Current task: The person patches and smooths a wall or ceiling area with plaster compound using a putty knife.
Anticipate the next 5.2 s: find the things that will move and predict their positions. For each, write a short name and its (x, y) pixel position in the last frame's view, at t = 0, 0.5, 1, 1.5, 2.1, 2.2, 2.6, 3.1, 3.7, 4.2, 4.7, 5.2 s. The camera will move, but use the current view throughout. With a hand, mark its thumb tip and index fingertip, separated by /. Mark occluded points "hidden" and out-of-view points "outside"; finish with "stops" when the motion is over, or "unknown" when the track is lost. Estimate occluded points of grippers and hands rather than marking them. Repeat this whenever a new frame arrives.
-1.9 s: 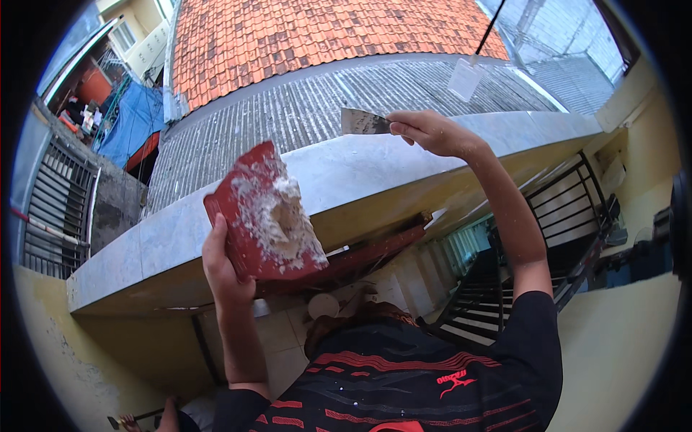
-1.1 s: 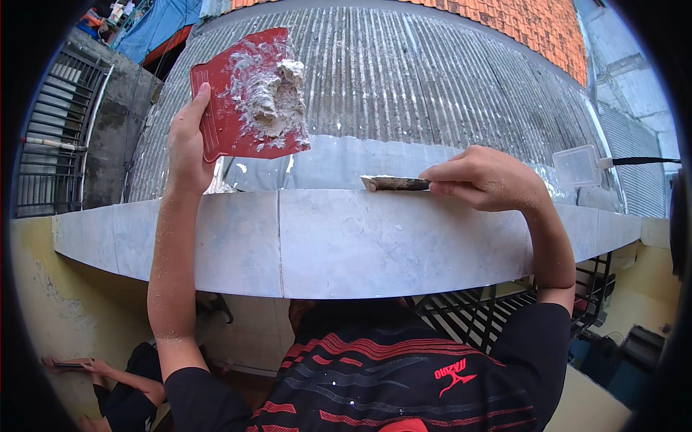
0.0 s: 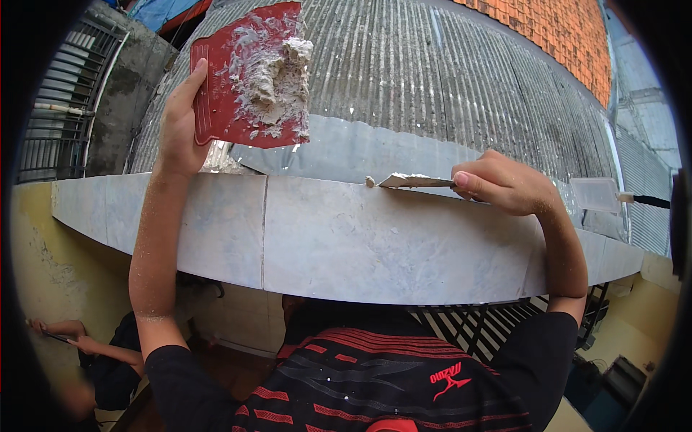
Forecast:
red plastic board with plaster: (252, 78) (251, 77) (245, 70) (267, 79) (271, 45) (271, 46) (281, 62) (284, 65) (288, 64) (286, 60) (289, 52) (324, 51)
putty knife with yellow-black handle: (443, 183) (434, 189) (456, 165) (456, 181) (453, 174) (455, 176) (457, 180) (457, 181) (459, 168) (460, 159) (463, 152) (549, 157)
left hand: (198, 72)/(223, 57) (204, 97)/(221, 60) (191, 67)/(219, 54) (219, 71)/(240, 55) (222, 44)/(240, 35) (219, 46)/(237, 37) (224, 54)/(252, 43) (225, 55)/(254, 44) (225, 55)/(257, 38) (228, 47)/(255, 37) (230, 44)/(255, 34) (243, 41)/(284, 29)
right hand: (457, 177)/(471, 199) (450, 188)/(480, 197) (463, 154)/(487, 179) (470, 179)/(489, 191) (466, 178)/(481, 181) (467, 182)/(479, 182) (471, 192)/(480, 180) (471, 196)/(486, 183) (469, 185)/(483, 172) (474, 184)/(491, 173) (477, 171)/(490, 170) (575, 166)/(520, 158)

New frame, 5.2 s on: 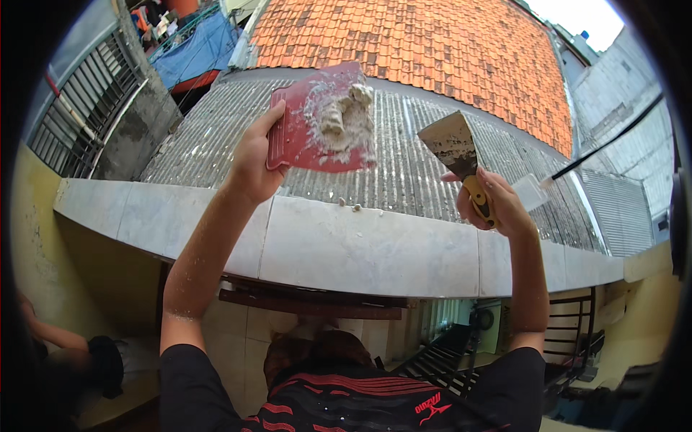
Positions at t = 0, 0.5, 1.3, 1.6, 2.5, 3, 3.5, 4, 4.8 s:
red plastic board with plaster: (323, 121) (376, 312) (305, 364) (303, 368) (314, 356) (300, 341) (286, 340) stops
putty knife with yellow-black handle: (466, 171) (446, 329) (377, 416) (370, 412) (397, 393) (372, 335) (355, 295) (349, 295) (327, 271)
left hand: (279, 106)/(302, 104) (323, 287)/(357, 287) (273, 350)/(294, 349) (279, 356)/(297, 356) (295, 333)/(311, 337) (276, 327)/(287, 325) (260, 326)/(274, 320) stops
right hand: (483, 169)/(448, 180) (437, 356)/(434, 312) (387, 429)/(383, 410) (380, 421)/(375, 405) (406, 405)/(399, 385) (371, 346)/(373, 331) (340, 300)/(359, 293) (326, 301)/(355, 299) (302, 283)/(326, 274)

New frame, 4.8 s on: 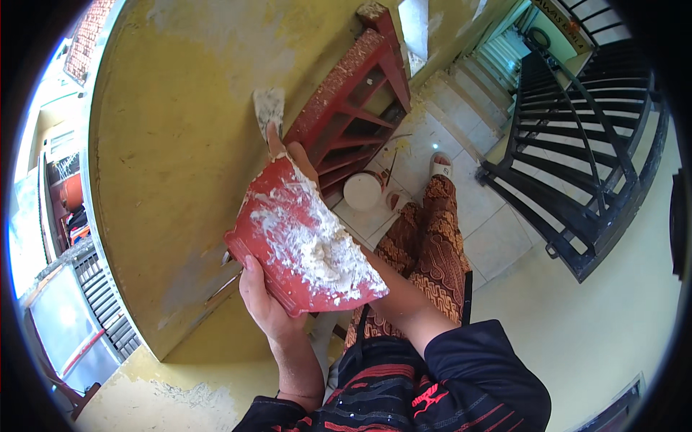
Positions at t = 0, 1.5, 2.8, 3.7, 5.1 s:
red plastic board with plaster: (302, 240) (286, 231) (276, 233) (301, 227) (303, 196)
putty knife with yellow-black handle: (271, 130) (298, 91) (283, 140) (354, 97) (373, 95)
left hand: (241, 264)/(257, 237) (229, 254)/(246, 223) (225, 252)/(243, 225) (277, 253)/(284, 232) (279, 220)/(287, 201)
right hand: (267, 169)/(276, 131) (288, 140)/(303, 96) (289, 170)/(287, 137) (367, 113)/(355, 93) (390, 112)/(374, 94)

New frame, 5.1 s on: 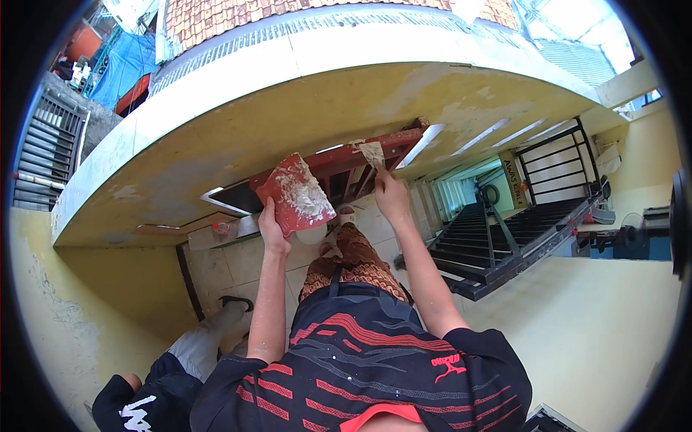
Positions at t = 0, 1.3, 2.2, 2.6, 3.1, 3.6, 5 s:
red plastic board with plaster: (295, 194) (296, 201) (301, 192) (299, 190) (299, 183) (302, 186) (364, 180)
putty knife with yellow-black handle: (377, 164) (390, 142) (373, 205) (343, 214) (330, 214) (353, 215) (449, 204)
left hand: (268, 198)/(279, 191) (268, 207)/(279, 199) (273, 193)/(286, 187) (275, 191)/(289, 186) (282, 192)/(295, 187) (279, 184)/(292, 181) (354, 159)/(361, 166)
right hand: (381, 180)/(378, 164) (393, 152)/(391, 141) (386, 204)/(375, 202) (353, 226)/(349, 220) (338, 228)/(335, 216) (362, 221)/(354, 216) (454, 211)/(445, 206)

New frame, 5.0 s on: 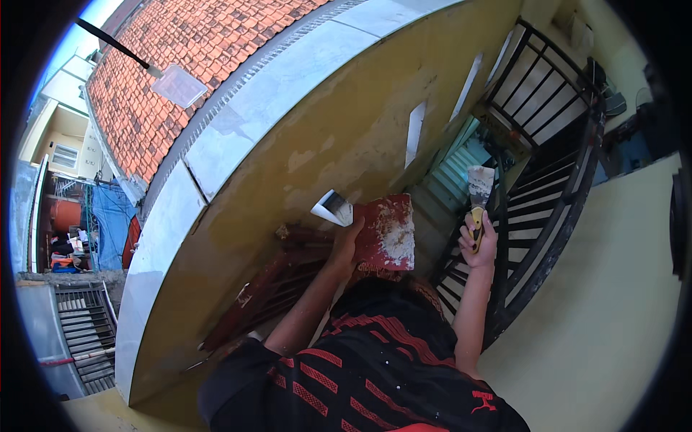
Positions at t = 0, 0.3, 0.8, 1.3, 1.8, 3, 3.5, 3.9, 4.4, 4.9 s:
red plastic board with plaster: (384, 233) (401, 227) (404, 200) (416, 180) (411, 176) (378, 200) (376, 199) (376, 196) (380, 187) (383, 191)
putty knife with yellow-black handle: (478, 208) (475, 201) (464, 196) (468, 175) (467, 150) (400, 138) (391, 129) (385, 122) stops
left hand: (362, 219)/(372, 220) (381, 210)/(392, 211) (386, 187)/(396, 191) (396, 167)/(406, 170) (389, 169)/(396, 167) (348, 192)/(361, 189) (346, 190)/(360, 187) (346, 189)/(358, 186) (349, 179)/(361, 176) (353, 183)/(365, 181)
right hand: (487, 213)/(476, 213) (484, 204)/(473, 206) (473, 201)/(463, 197) (478, 179)/(467, 174) (475, 153)/(465, 151) (402, 151)/(404, 134) (394, 142)/(391, 126) (392, 137)/(388, 122) (391, 137)/(385, 120) (398, 137)/(388, 122)

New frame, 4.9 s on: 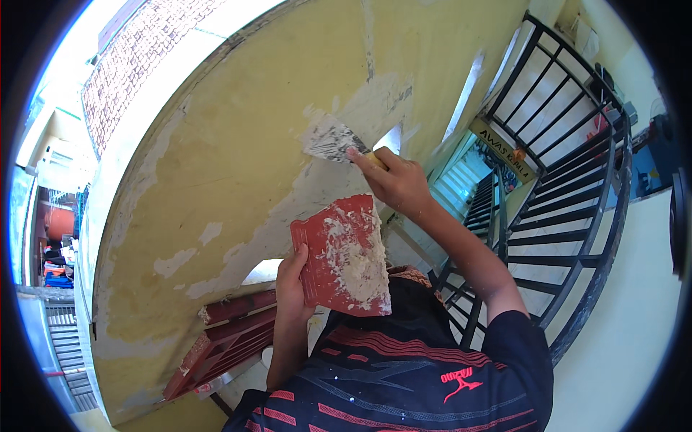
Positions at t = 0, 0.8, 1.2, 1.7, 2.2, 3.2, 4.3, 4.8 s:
red plastic board with plaster: (342, 256) (341, 249) (343, 245) (353, 246) (348, 244) (347, 247) (353, 242) (355, 240)
putty knife with yellow-black handle: (351, 150) (390, 146) (397, 130) (379, 119) (366, 124) (373, 123) (357, 145) (359, 155)
left hand: (298, 245)/(318, 239) (298, 238)/(318, 233) (301, 235)/(321, 229) (309, 231)/(330, 227) (307, 232)/(329, 226) (306, 235)/(325, 229) (312, 223)/(332, 220) (315, 223)/(335, 221)
right hand: (370, 171)/(351, 153) (396, 169)/(391, 149) (409, 149)/(397, 132) (401, 138)/(379, 123) (395, 137)/(368, 126) (412, 125)/(377, 125) (358, 161)/(364, 138) (365, 169)/(367, 147)

